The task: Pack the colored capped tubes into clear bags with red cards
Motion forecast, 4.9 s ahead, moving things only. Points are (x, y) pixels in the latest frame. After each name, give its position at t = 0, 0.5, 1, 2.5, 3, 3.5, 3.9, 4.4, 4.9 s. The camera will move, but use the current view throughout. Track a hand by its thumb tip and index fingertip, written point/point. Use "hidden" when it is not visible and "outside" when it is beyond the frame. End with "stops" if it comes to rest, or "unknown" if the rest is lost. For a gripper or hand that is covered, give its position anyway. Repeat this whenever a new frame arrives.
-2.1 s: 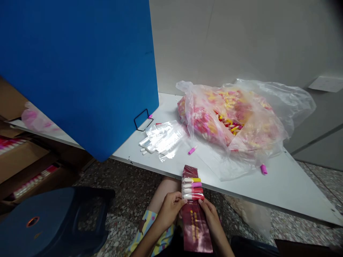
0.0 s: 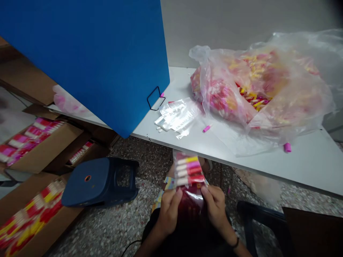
clear bag with red card and tubes: (190, 191) (189, 209) (191, 219) hidden (204, 165) (190, 153) (192, 156) (200, 170) (183, 174)
left hand: (183, 185)/(184, 200) (176, 190)/(176, 197) (174, 193)/(176, 195) (223, 225)/(232, 216) (190, 183)/(192, 180) (192, 179)/(190, 176) (191, 176)/(193, 176) (196, 179)/(196, 182) unknown
right hand: (200, 183)/(202, 200) (197, 191)/(203, 208) (199, 194)/(205, 214) unknown

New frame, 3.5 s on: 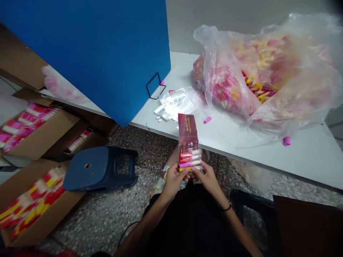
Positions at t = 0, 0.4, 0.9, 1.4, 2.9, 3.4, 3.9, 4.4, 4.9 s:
clear bag with red card and tubes: (189, 143) (192, 146) (199, 160) (182, 163) (179, 165) (189, 168) (202, 174) (198, 172) (197, 167)
white tube with pink cap: (210, 119) (210, 119) (210, 119) (210, 119) (187, 164) (197, 172) (207, 185) (196, 165) (196, 170)
left hand: (191, 168)/(188, 165) (190, 165)/(192, 166) (195, 168)/(195, 171) unknown
right hand: (192, 167)/(192, 165) (201, 169)/(197, 167) (207, 163)/(202, 162) (193, 164)/(190, 172) (186, 140)/(184, 139) (202, 151)/(199, 158) (217, 171)/(210, 161) (203, 160)/(203, 162) (195, 177)/(199, 160)

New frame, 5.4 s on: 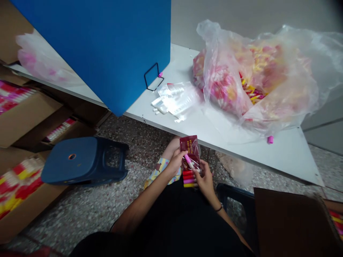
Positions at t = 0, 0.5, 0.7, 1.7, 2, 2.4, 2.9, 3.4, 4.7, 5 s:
clear bag with red card and tubes: (191, 160) (191, 159) (187, 159) (174, 167) (173, 169) (173, 169) (172, 165) (175, 171) (171, 168) (172, 168)
white tube with pink cap: (190, 163) (188, 161) (185, 160) (166, 160) (168, 165) (169, 167) (171, 164) (172, 169) stops
left hand: (189, 151)/(187, 146) (181, 142)/(187, 143) (172, 145)/(179, 152) (153, 163)/(159, 168) (154, 165)/(164, 161) (160, 173)/(159, 169) (162, 170)/(161, 167) (162, 175)/(162, 173) (163, 188)/(162, 186) (167, 191)/(161, 183)
right hand: (195, 169)/(198, 161) (194, 170)/(196, 160) (191, 169)/(192, 157) (181, 168)/(177, 159) (180, 168)/(175, 160) (180, 168)/(175, 159) (180, 164)/(177, 157) (179, 164)/(176, 160) (185, 161)/(183, 160) (186, 160)/(184, 160)

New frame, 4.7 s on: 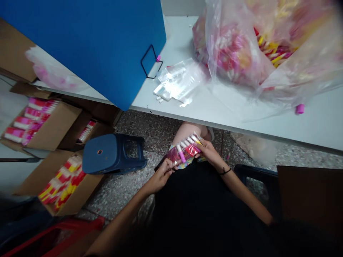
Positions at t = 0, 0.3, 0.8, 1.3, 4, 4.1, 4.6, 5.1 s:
clear bag with red card and tubes: (180, 153) (181, 153) (186, 145) (181, 141) (215, 107) stops
white tube with pink cap: (181, 153) (182, 153) (186, 145) (183, 139) (213, 99) stops
white tube with yellow cap: hidden hidden hidden hidden (305, 47) (269, 86) (215, 142) (211, 138)
white tube with red cap: hidden hidden hidden hidden (330, 15) (283, 64) (222, 138) (214, 139)
left hand: (175, 171)/(174, 169) (178, 173)/(173, 167) (180, 170)/(176, 154) (188, 162)/(185, 144) (227, 137)/(228, 136) (230, 131)/(229, 127) (218, 135)/(215, 139) (215, 136)/(215, 136)
right hand: (193, 144)/(192, 144) (195, 143)/(193, 144) (200, 144)/(202, 138) (189, 144)/(190, 144) outside/(330, 32) (310, 62)/(292, 75) (225, 141)/(232, 151) (212, 144)/(209, 142)

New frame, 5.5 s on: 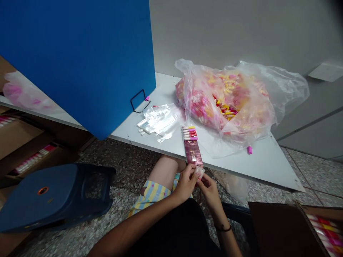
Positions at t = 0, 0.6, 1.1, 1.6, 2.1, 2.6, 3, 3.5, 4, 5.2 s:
clear bag with red card and tubes: (192, 146) (192, 146) (193, 144) (194, 143) (194, 142) (194, 142) (195, 141) (196, 142) (196, 142) (194, 138)
white tube with yellow cap: (197, 173) (193, 167) (201, 161) (203, 157) (202, 156) (203, 156) (204, 155) (205, 156) (206, 156) (200, 148)
white tube with red cap: (200, 176) (196, 171) (203, 164) (206, 161) (206, 160) (208, 160) (208, 160) (209, 166) (210, 174) (204, 161)
left hand: (201, 173)/(200, 171) (192, 160)/(193, 148) (192, 166)/(196, 150) (198, 168)/(202, 150) (198, 163)/(202, 151) (198, 163)/(201, 150) (198, 163)/(202, 151) (199, 163)/(202, 151) (202, 164)/(203, 151) (195, 153)/(197, 153)
right hand: (196, 179)/(193, 172) (200, 170)/(195, 165) (206, 165)/(202, 159) (209, 165)/(206, 155) (209, 163)/(206, 156) (212, 163)/(210, 157) (211, 163)/(210, 157) (211, 167)/(208, 161) (209, 174)/(205, 167) (206, 163)/(202, 156)

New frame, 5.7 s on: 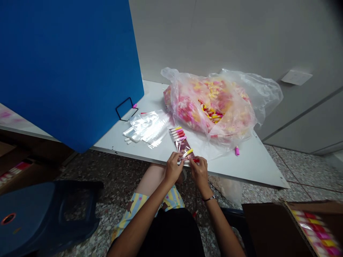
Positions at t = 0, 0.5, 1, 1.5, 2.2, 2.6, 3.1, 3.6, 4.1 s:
white tube with yellow cap: (186, 154) (186, 153) (185, 153) (184, 151) (183, 151) (182, 151) (182, 149) (180, 148) (179, 147)
white tube with red cap: (192, 161) (188, 159) (188, 159) (186, 159) (185, 157) (184, 156) (182, 153) stops
left hand: (182, 160)/(184, 157) (183, 160)/(185, 155) (181, 161)/(183, 153) (181, 161)/(183, 152) (177, 159)/(183, 153) (177, 157)/(183, 155) (175, 154)/(175, 148) (172, 153)/(175, 148) (176, 160)/(181, 154)
right hand: (192, 164)/(188, 156) (194, 160)/(192, 155) (193, 160)/(192, 154) (195, 163)/(192, 162) (191, 157)/(190, 152) (189, 157)/(188, 152) (186, 154)/(187, 149) (184, 151)/(187, 153) (181, 152)/(182, 146)

